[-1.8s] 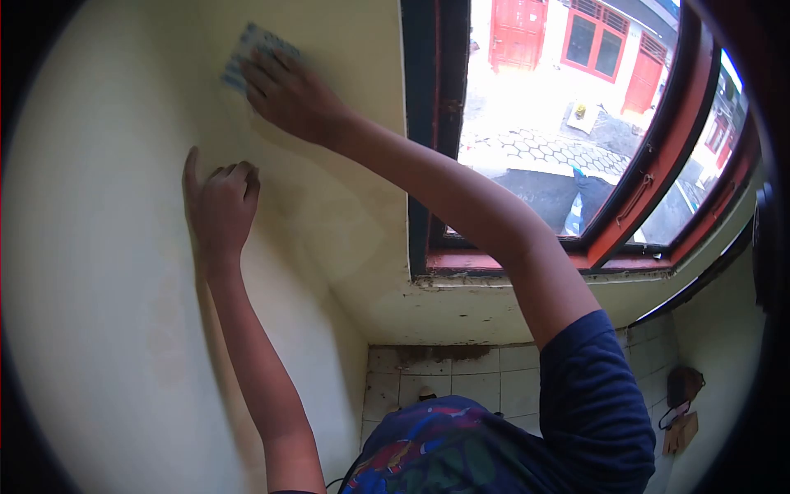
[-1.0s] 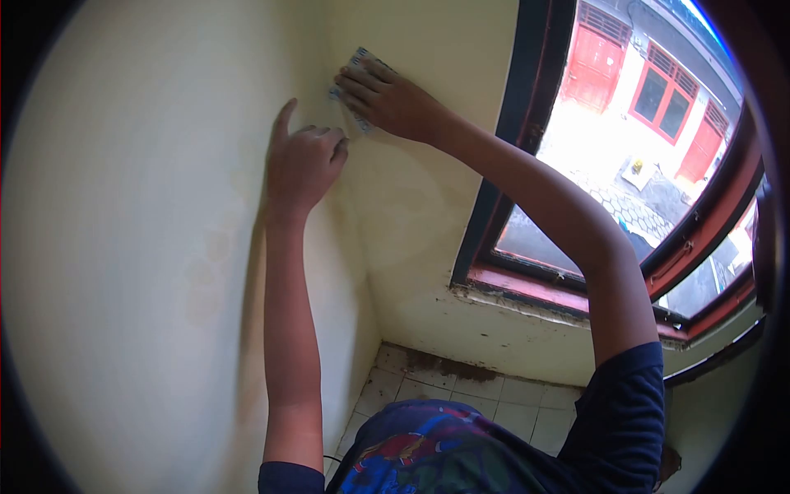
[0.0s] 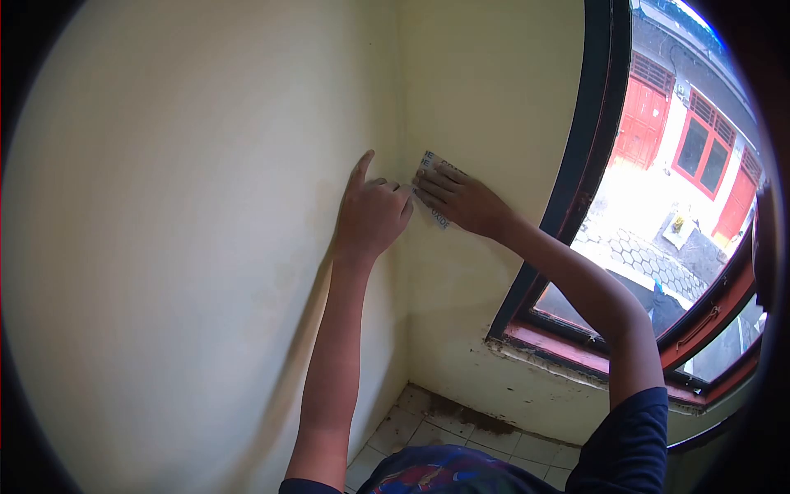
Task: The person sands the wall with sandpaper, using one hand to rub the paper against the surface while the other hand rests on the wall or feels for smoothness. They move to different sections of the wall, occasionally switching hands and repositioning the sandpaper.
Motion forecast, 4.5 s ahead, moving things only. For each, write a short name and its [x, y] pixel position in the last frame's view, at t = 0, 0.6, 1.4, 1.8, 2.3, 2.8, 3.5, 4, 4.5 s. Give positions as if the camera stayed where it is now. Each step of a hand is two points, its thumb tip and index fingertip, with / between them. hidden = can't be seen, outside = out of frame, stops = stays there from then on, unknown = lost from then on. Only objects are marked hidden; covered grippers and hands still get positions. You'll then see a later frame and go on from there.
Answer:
sheet of sandpaper: [437, 188] [434, 237] [433, 95] [425, 187] [440, 161] [456, 189] [514, 74] [521, 150] [548, 170]
right hand: [442, 194]/[420, 178] [436, 241]/[421, 229] [440, 121]/[422, 100] [427, 192]/[412, 175] [448, 165]/[425, 162] [459, 183]/[443, 176] [512, 118]/[487, 92] [519, 191]/[500, 165] [540, 200]/[528, 178]

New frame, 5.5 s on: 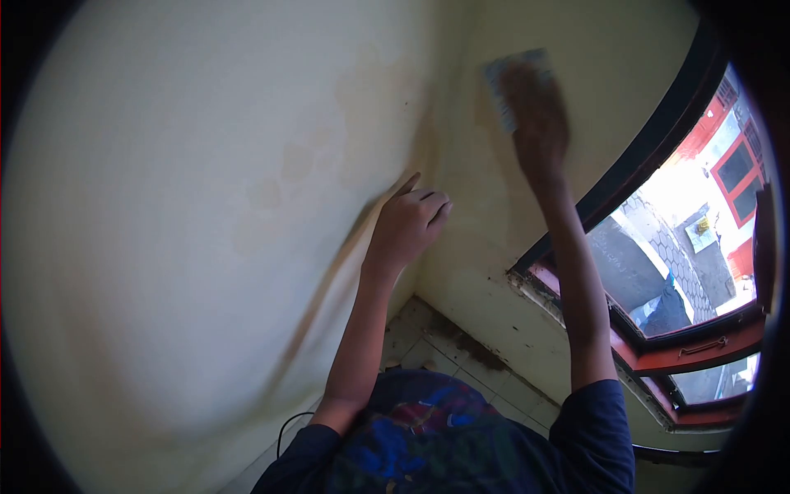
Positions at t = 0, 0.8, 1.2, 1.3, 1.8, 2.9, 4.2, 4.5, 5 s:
sheet of sandpaper: [517, 84] [511, 125] [491, 153] [567, 99] [602, 126] [547, 131] [491, 233] [466, 287] [458, 296]
left hand: [446, 207]/[442, 207] [452, 225]/[441, 241] [448, 226]/[441, 229] [449, 217]/[446, 216] [458, 217]/[458, 214] [446, 239]/[450, 239] [471, 241]/[464, 229] [454, 281]/[456, 263] [445, 291]/[449, 272]
right hand: [509, 122]/[495, 94] [515, 151]/[499, 128] [502, 167]/[488, 145] [551, 130]/[539, 99] [589, 146]/[584, 113] [551, 158]/[537, 129] [496, 249]/[491, 227] [476, 310]/[474, 285] [490, 313]/[483, 295]

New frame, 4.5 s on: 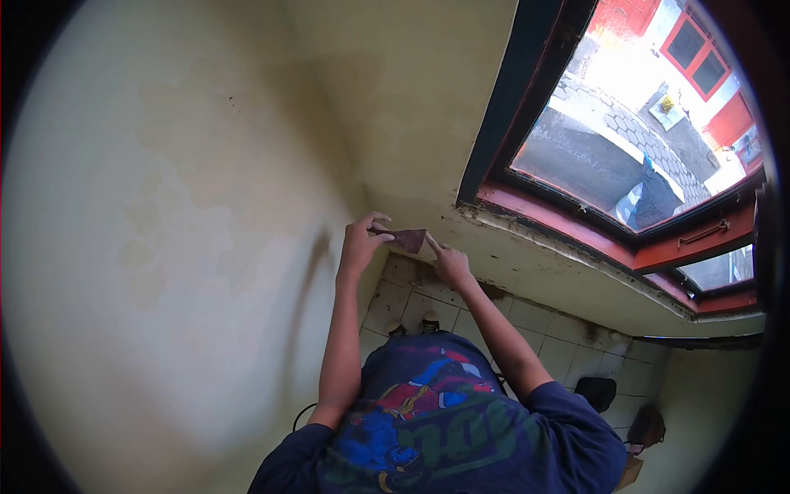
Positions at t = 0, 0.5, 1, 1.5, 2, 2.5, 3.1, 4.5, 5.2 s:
sheet of sandpaper: [407, 240] [400, 252] [409, 262] [408, 251] [391, 243] [382, 226] hidden outside [140, 10]
left hand: [392, 237]/[388, 218] [384, 252]/[382, 230] [390, 258]/[391, 239] [393, 248]/[391, 233] [382, 233]/[371, 209] [363, 228]/[353, 212] [439, 3]/outside unknown
right hand: [436, 256]/[425, 231] [459, 251]/[444, 236] [456, 259]/[448, 254] [434, 248]/[437, 249] [396, 235]/[389, 228] [386, 227]/[379, 213] unknown

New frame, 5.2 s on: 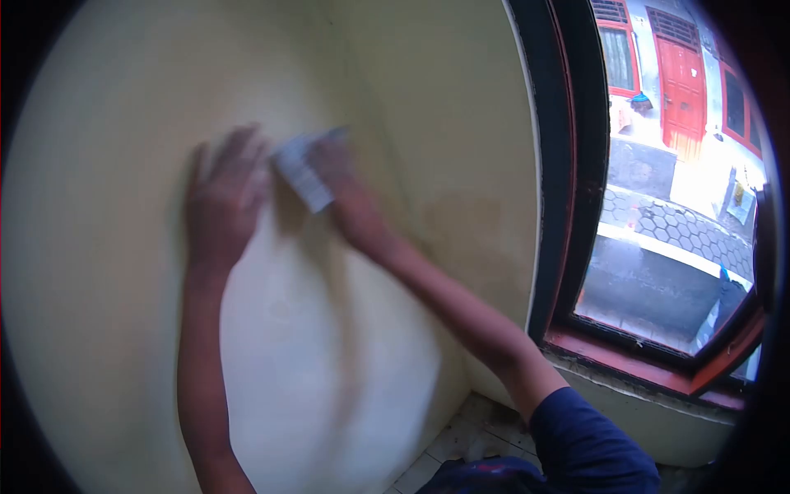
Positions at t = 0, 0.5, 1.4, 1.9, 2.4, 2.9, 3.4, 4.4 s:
sheet of sandpaper: [309, 168] [213, 234] [128, 237] [103, 173] [105, 211] [116, 341] [166, 317] [264, 120]
left hand: [251, 177]/[259, 144] [194, 228]/[164, 189] [122, 303]/[96, 269] [91, 326]/[69, 296] [93, 337]/[65, 314] [87, 376]/[55, 337] unknown
right hand: [321, 197]/[300, 168] [236, 241]/[203, 221] [152, 246]/[117, 246] [131, 177]/[93, 175] [132, 207]/[97, 219] [139, 347]/[110, 353] [191, 319]/[158, 320] [269, 170]/[244, 143]

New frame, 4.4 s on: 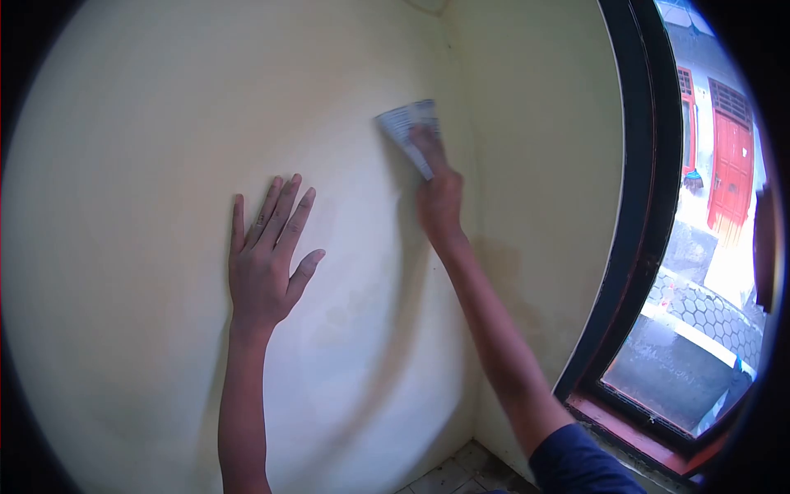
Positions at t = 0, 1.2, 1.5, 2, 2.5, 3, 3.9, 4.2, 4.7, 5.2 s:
sheet of sandpaper: [412, 133] [412, 231] [436, 233] [429, 269] [430, 251] [433, 235] [409, 75] [436, 196] [410, 98] [418, 77]
left hand: [324, 246]/[308, 188] [342, 280]/[338, 230] unknown
right hand: [402, 184]/[388, 149] [424, 274]/[413, 233] [447, 276]/[438, 232] [439, 290]/[429, 265] [445, 281]/[432, 249] [448, 269]/[435, 234] [407, 104]/[397, 67] [438, 226]/[425, 194] [420, 119]/[407, 92] [422, 103]/[406, 67]

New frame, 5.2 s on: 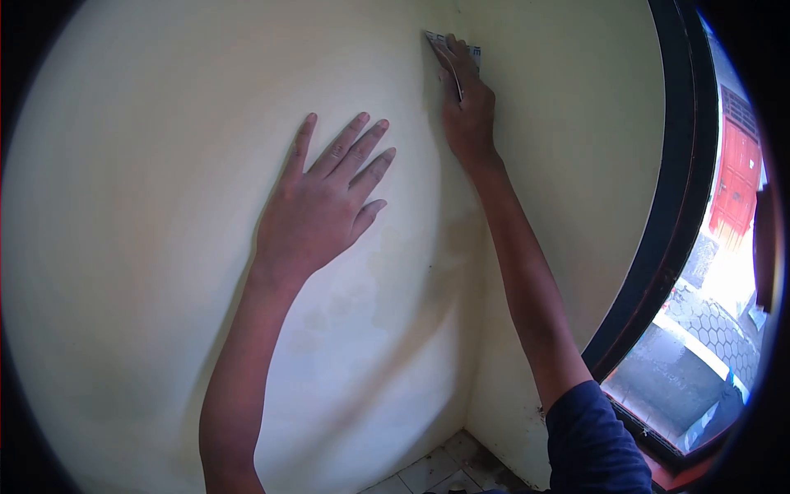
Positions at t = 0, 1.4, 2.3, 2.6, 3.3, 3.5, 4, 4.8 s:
sheet of sandpaper: [454, 59] [423, 53] [409, 74] [450, 28] [451, 25] [392, 137] [447, 56] [438, 56]
left hand: [381, 201]/[391, 152] [387, 175]/[362, 101] [375, 166]/[355, 105] [384, 166]/[363, 108] [387, 162]/[365, 107] [397, 165]/[372, 111] [410, 168]/[386, 107] [386, 168]/[373, 114]
right hand: [456, 89]/[442, 47] [401, 96]/[392, 48] [407, 101]/[397, 55] [433, 74]/[423, 28] [452, 64]/[435, 20] [390, 156]/[362, 125] [441, 91]/[435, 51] [460, 93]/[432, 53]

